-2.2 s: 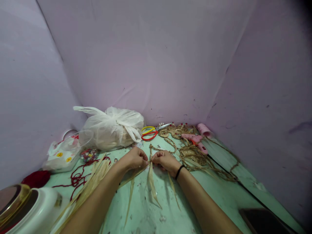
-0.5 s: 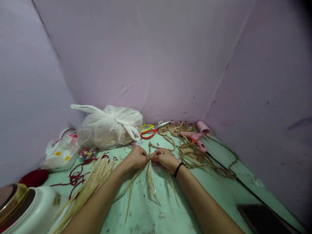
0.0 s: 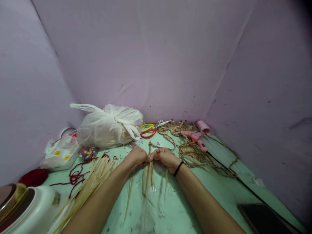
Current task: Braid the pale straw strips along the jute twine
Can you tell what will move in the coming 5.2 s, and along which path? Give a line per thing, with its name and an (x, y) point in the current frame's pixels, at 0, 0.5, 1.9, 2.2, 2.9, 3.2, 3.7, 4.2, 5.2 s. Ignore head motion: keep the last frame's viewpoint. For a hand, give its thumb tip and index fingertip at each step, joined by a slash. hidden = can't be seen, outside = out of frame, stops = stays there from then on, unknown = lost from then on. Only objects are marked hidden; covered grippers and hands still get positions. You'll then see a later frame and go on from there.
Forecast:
left hand: (153, 159)/(147, 161) (154, 157)/(152, 158) (151, 159)/(147, 157) (149, 158)/(144, 158) (149, 159)/(147, 159) (150, 160)/(147, 160) (152, 160)/(148, 161) (149, 160)/(146, 160) (148, 166)/(149, 165)
right hand: (152, 159)/(152, 159) (151, 157)/(151, 158) (155, 160)/(157, 162) (152, 165)/(151, 168) (151, 161)/(151, 162) (158, 166)/(160, 169) (167, 183)/(166, 185) (164, 179)/(166, 180) (151, 162)/(151, 163)

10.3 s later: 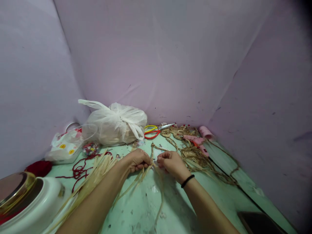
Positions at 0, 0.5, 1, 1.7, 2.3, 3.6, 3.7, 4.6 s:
straw braid with loose strands: (152, 164) (152, 166) (159, 167) (153, 167) (151, 169) (151, 167) stops
single pale straw strip: hidden hidden (129, 161) (129, 161) (129, 161) (129, 161) (114, 183) (128, 187)
right hand: (156, 161)/(157, 163) (153, 164)/(156, 167) (156, 168)/(158, 167) (157, 169)/(155, 170) (155, 174)/(153, 179) (154, 167)/(157, 169) stops

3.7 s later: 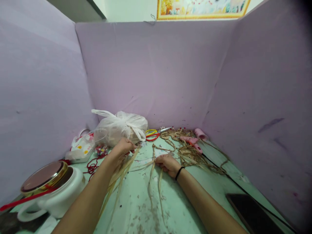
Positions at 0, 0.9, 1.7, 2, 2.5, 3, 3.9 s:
single pale straw strip: (124, 173) (136, 174) (136, 173) (137, 174) (138, 175) stops
left hand: (138, 148)/(136, 150) (146, 165)/(147, 167) (150, 162)/(147, 164) (147, 162)/(148, 164) (150, 161)/(150, 165) (150, 160)/(150, 163) (153, 163)/(153, 165)

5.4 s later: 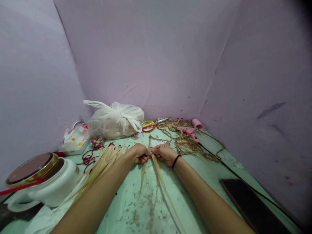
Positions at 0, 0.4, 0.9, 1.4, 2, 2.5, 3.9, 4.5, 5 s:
single pale straw strip: (160, 177) (169, 171) (167, 171) (164, 172) (163, 172) hidden hidden hidden hidden
left hand: (150, 155)/(150, 155) (150, 154)/(147, 154) (151, 153)/(149, 152) (151, 151)/(146, 150) (150, 152)/(145, 151) (149, 154)/(148, 154) (149, 152)/(151, 156) (150, 156)/(146, 155) (151, 156)/(147, 156)
right hand: (150, 152)/(153, 153) (152, 153)/(153, 155) (154, 153)/(155, 156) (153, 157)/(152, 159) (155, 148)/(154, 147) (150, 154)/(153, 156) (151, 154)/(151, 155) (152, 154)/(152, 157) (152, 157)/(150, 154)

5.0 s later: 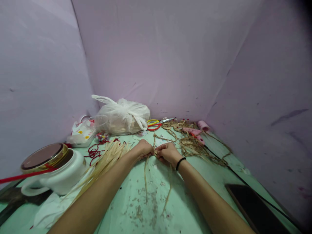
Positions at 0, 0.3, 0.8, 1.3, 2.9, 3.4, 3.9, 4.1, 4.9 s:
straw braid with loose strands: (155, 152) (154, 152) (155, 153) (153, 152) (153, 152) (155, 145) (155, 153) stops
right hand: (157, 155)/(155, 152) (156, 153)/(156, 150) (158, 154)/(159, 150) (154, 153)/(154, 148) (155, 153)/(158, 153) (158, 154)/(160, 153) (156, 153)/(157, 152) (157, 154)/(157, 154) (159, 158)/(158, 161)

